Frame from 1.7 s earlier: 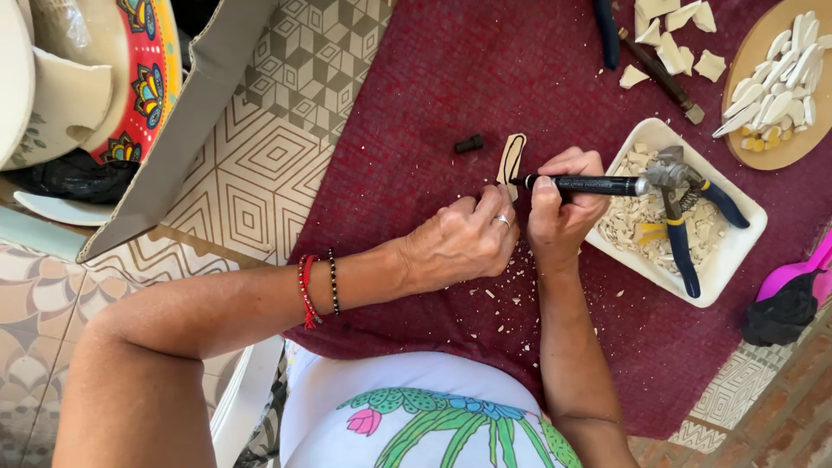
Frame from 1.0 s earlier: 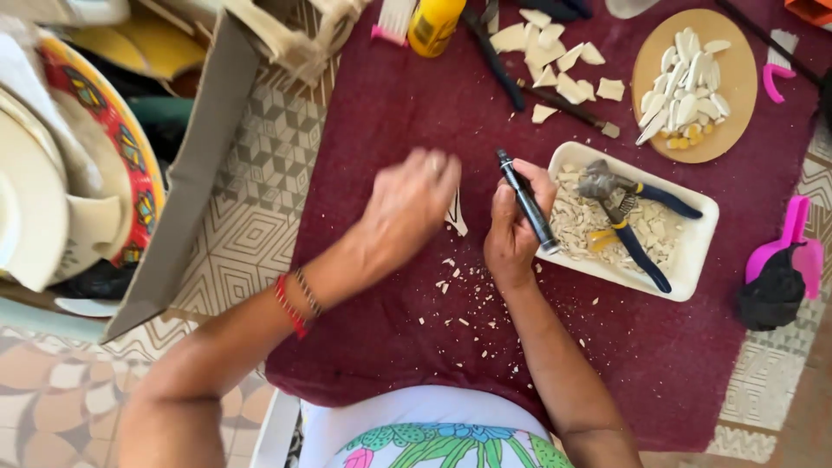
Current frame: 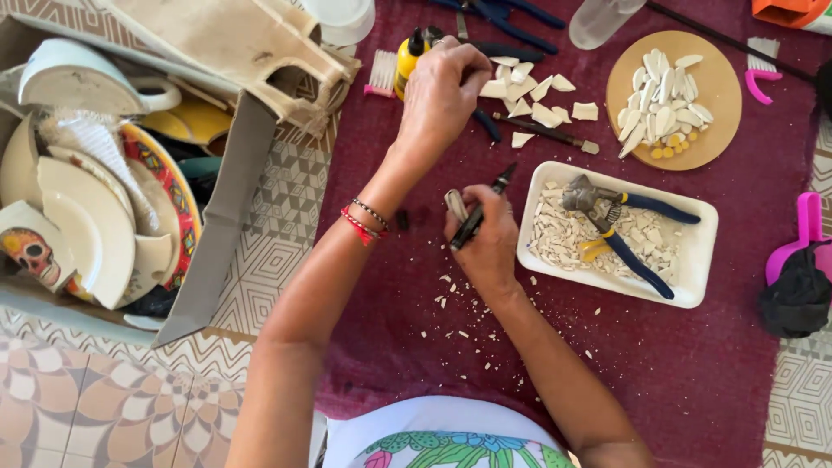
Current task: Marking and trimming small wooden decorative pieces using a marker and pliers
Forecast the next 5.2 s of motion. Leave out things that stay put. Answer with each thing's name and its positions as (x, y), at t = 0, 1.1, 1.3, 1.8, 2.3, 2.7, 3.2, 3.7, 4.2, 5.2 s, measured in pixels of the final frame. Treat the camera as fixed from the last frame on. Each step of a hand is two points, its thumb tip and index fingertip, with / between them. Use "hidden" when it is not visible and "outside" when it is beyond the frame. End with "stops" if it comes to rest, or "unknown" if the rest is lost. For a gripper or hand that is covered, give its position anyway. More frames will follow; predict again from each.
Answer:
black marker pen: (481, 208) (489, 209) (489, 208) (462, 213) (454, 218) (454, 218) (453, 218) (452, 222) (458, 226) (477, 228)
wide tapered cream shard: (494, 88) (428, 222) (422, 220) stops
left hand: (485, 74)/(487, 75) (425, 219)/(431, 203) (410, 212)/(412, 193) (417, 243)/(421, 230) (411, 246)/(416, 236) stops
right hand: (452, 208)/(468, 193) (476, 208)/(478, 178) (468, 206)/(471, 190) (439, 209)/(443, 206) (435, 213)/(439, 207) (435, 214)/(440, 207) (433, 216)/(439, 210) (432, 217)/(438, 212) (436, 222)/(444, 218) (452, 222)/(458, 219)

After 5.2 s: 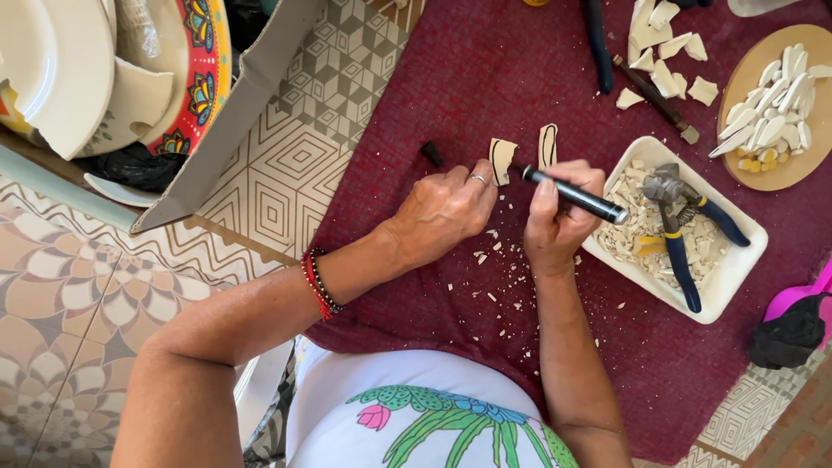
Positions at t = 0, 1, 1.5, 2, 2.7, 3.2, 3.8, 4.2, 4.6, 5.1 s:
black marker pen: (572, 194) (546, 174) (557, 177) (549, 175) (552, 176) (555, 177) (558, 178) (561, 179) (564, 183) (564, 186)
right hand: (546, 178)/(548, 175) (533, 163)/(538, 152) (538, 166)/(542, 153) (534, 165)/(538, 154) (534, 165)/(539, 154) (537, 165)/(541, 154) (542, 164)/(544, 155) (541, 165)/(544, 158) (541, 167)/(545, 165) (541, 172)/(545, 171)

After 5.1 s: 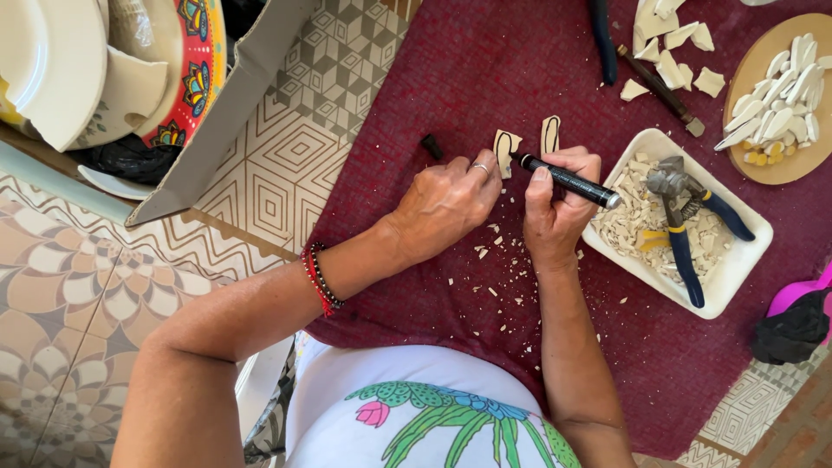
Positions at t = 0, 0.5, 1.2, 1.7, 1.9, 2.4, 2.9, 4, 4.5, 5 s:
black marker pen: (567, 179) (567, 183) (566, 185) (587, 187) (597, 186) (631, 171) (629, 164) (625, 163) (595, 168) (562, 154)
wide tapered cream shard: (506, 151) (506, 152) (505, 150) (506, 150) (510, 141) (531, 86) hidden (525, 93) stops
slim rectangular cream shard: hidden hidden hidden (661, 25) (661, 25) (661, 25) (661, 25) (541, 152) (501, 158) (496, 150)
left hand: (487, 179)/(488, 174) (486, 177)/(488, 174) (485, 176)/(487, 172) (486, 174)/(490, 172) (496, 167)/(501, 163) (505, 114)/(516, 112) outside (524, 138)/(528, 143) (485, 185)/(487, 174) (491, 175)/(483, 175)
right hand: (543, 164)/(548, 164) (541, 166)/(547, 171) (540, 173)/(545, 178) (562, 175)/(564, 177) (578, 171)/(580, 166) (617, 165)/(635, 141) (612, 158)/(647, 136) (608, 156)/(645, 134) (575, 151)/(569, 139) (545, 143)/(546, 140)

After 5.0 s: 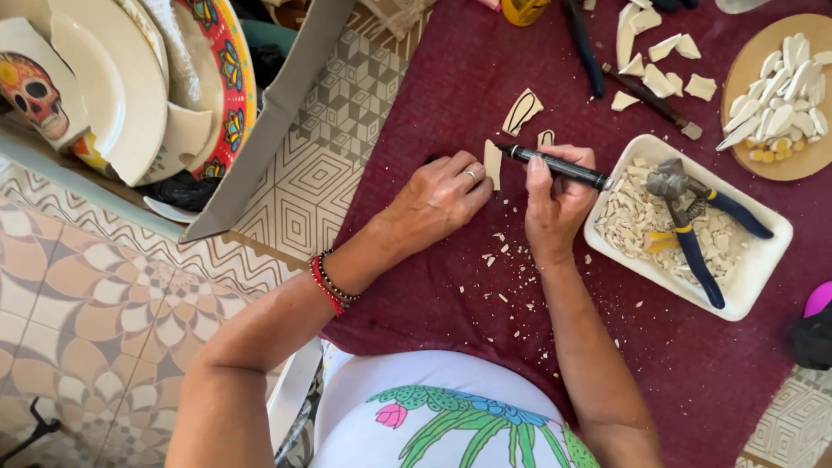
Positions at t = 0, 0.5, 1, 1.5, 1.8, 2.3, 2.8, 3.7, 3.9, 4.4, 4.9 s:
black marker pen: (555, 164) (586, 159) (577, 156) (572, 156) (591, 159) (549, 175) (545, 180) (540, 175) (538, 175) (537, 177) (539, 182)
slim rectangular cream shard: (493, 164) (497, 149) (497, 198) (503, 192) (498, 183) (490, 172) stops
left hand: (490, 187)/(484, 188) (494, 163)/(502, 158) (492, 166)/(503, 151) (481, 179)/(499, 146) (479, 154)/(505, 143) (486, 204)/(487, 199) (486, 200)/(486, 197) (486, 200)/(488, 192) (485, 202)/(487, 194) (486, 202)/(488, 194) (484, 203)/(479, 202)
right hand: (537, 154)/(540, 152) (571, 154)/(582, 135) (559, 153)/(573, 129) (548, 156)/(565, 132) (580, 163)/(599, 125) (537, 168)/(540, 160) (532, 171)/(535, 170) (529, 168)/(534, 166) (526, 168)/(531, 165) (526, 170)/(531, 169) (527, 172)/(532, 175)

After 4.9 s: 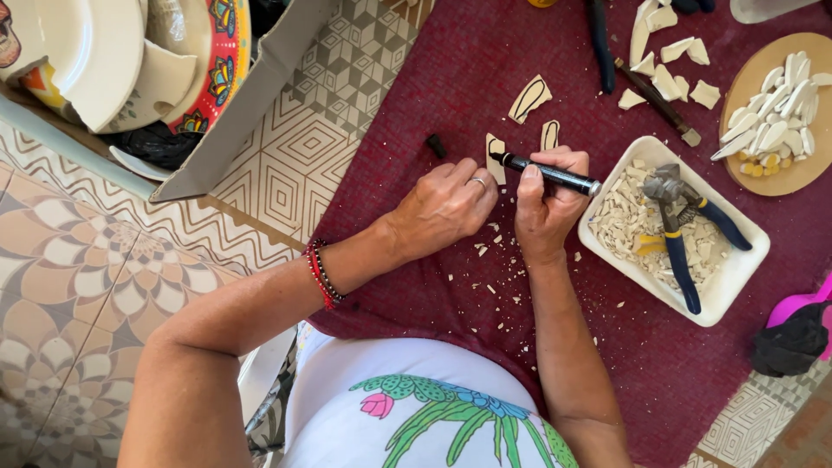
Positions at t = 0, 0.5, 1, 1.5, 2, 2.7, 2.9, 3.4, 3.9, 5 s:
black marker pen: (546, 173) (549, 178) (555, 182) (557, 168) (551, 164) (552, 164) (554, 166) (559, 171) (560, 177) (587, 170)
slim rectangular cream shard: (495, 159) (496, 158) (496, 156) (496, 159) (497, 160) (497, 160) (496, 159) (496, 159) (496, 157) (503, 130)
left hand: (486, 190)/(481, 188) (488, 188)/(488, 179) (485, 189)/(485, 180) (485, 189)/(486, 182) (486, 190)/(486, 183) (486, 190)/(486, 182) (485, 189)/(488, 181) (487, 190)/(487, 181) (487, 189)/(485, 183) (490, 159)/(492, 157)
right hand: (536, 161)/(538, 165) (537, 168)/(541, 174) (538, 173)/(543, 181) (543, 159)/(545, 160) (540, 153)/(542, 152) (545, 154)/(547, 154) (547, 155)/(549, 157) (550, 159)/(552, 166) (548, 165)/(551, 174) (576, 159)/(575, 157)

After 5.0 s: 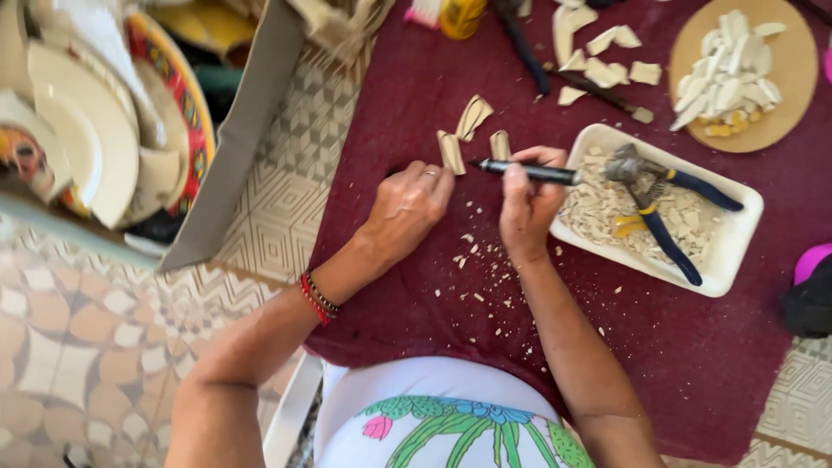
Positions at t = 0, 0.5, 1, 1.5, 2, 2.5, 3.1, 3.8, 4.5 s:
slim rectangular cream shard: (451, 152) (454, 89) hidden hidden hidden (449, 83) stops
long curved cream shard: (563, 35) (563, 35) (563, 35) (563, 35) (629, 25) hidden hidden (606, 49) (606, 49)
angular cream shard: (581, 17) (581, 17) (581, 17) (581, 17) (583, 17) (585, 18) (647, 37) (647, 89) (632, 108)
left hand: (441, 180)/(444, 178) (449, 113)/(444, 121) (535, 67)/(528, 60) outside/(543, 16) (628, 17)/(618, 21) (581, 27)/(559, 25) (628, 55)/(631, 25) (613, 105)/(632, 79) (614, 135)/(612, 24)
right hand: (512, 163)/(514, 161) (520, 161)/(522, 154) (523, 156)/(527, 149) (519, 163)/(526, 150) (515, 163)/(523, 150) (516, 164)/(524, 151) (501, 163)/(512, 151) (496, 170)/(512, 159) (493, 167)/(503, 154)

